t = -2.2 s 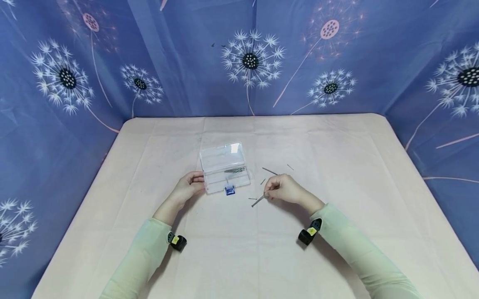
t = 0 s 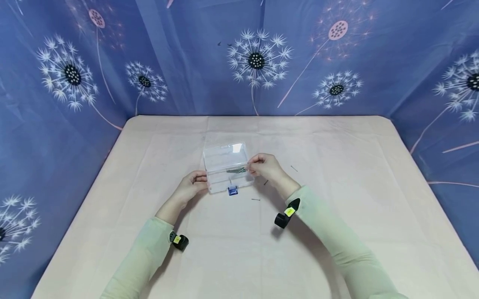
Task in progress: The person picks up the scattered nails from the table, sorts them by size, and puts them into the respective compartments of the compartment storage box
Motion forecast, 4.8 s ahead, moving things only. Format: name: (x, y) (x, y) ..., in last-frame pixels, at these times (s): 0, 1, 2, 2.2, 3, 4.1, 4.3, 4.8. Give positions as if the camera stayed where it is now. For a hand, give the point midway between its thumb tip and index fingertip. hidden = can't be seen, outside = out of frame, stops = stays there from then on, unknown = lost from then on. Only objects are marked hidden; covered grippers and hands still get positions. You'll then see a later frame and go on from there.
long steel nail: (273, 172) (273, 172) (274, 172) (275, 171) (278, 168) (254, 168) (247, 166) (235, 170)
right hand: (251, 166) (279, 170) (286, 177) (286, 176) (289, 169) (266, 166) (259, 164) (246, 164)

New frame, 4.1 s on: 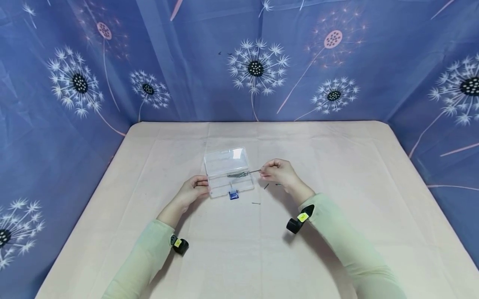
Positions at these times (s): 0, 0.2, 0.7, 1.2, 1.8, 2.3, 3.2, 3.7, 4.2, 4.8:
long steel nail: (254, 171) (247, 169) (235, 173) (234, 178) hidden hidden hidden hidden hidden hidden
right hand: (265, 169) (259, 168) (246, 168) (246, 171) (261, 170) (279, 173) (298, 187) (298, 188) (300, 188) (294, 183)

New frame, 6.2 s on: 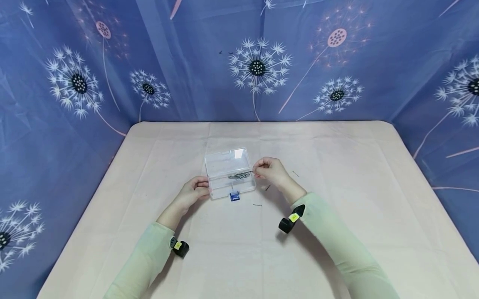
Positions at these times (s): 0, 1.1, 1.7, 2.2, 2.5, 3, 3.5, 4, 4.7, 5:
short steel nail: (267, 188) (267, 188) (267, 188) (266, 187) (264, 184) (257, 181) (247, 179) (243, 186) stops
right hand: (256, 169) (263, 174) (270, 188) (269, 187) (269, 185) (261, 181) (252, 179) (255, 187) (263, 206) (263, 206)

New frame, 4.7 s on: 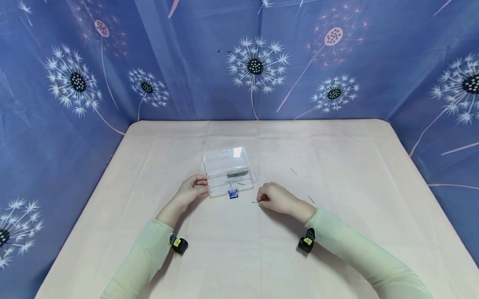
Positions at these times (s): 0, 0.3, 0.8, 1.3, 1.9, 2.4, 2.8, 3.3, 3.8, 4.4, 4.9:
short steel nail: (255, 202) (256, 202) (258, 198) (255, 182) (245, 179) hidden hidden hidden hidden hidden hidden
right hand: (261, 203) (262, 203) (266, 198) (261, 184) (251, 180) (258, 181) (277, 184) (302, 187) (314, 199) (317, 202) (320, 196)

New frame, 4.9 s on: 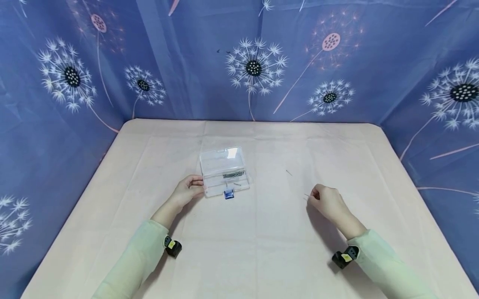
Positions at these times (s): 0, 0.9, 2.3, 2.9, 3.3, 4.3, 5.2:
short steel nail: (307, 195) (270, 182) (247, 195) (247, 195) (247, 196) (247, 184) (240, 180)
right hand: (316, 198) (278, 182) (258, 180) (254, 193) (254, 195) (253, 182) (248, 177)

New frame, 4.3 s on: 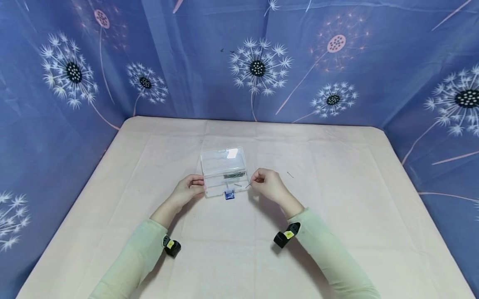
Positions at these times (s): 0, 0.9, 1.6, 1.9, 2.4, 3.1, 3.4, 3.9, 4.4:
short steel nail: (290, 174) (290, 174) (289, 175) (288, 175) (288, 176) (279, 174) (266, 173) (248, 176) (243, 179)
right hand: (254, 183) (250, 178) (288, 172) (291, 175) (292, 174) (283, 171) (270, 169) (251, 176) (247, 178)

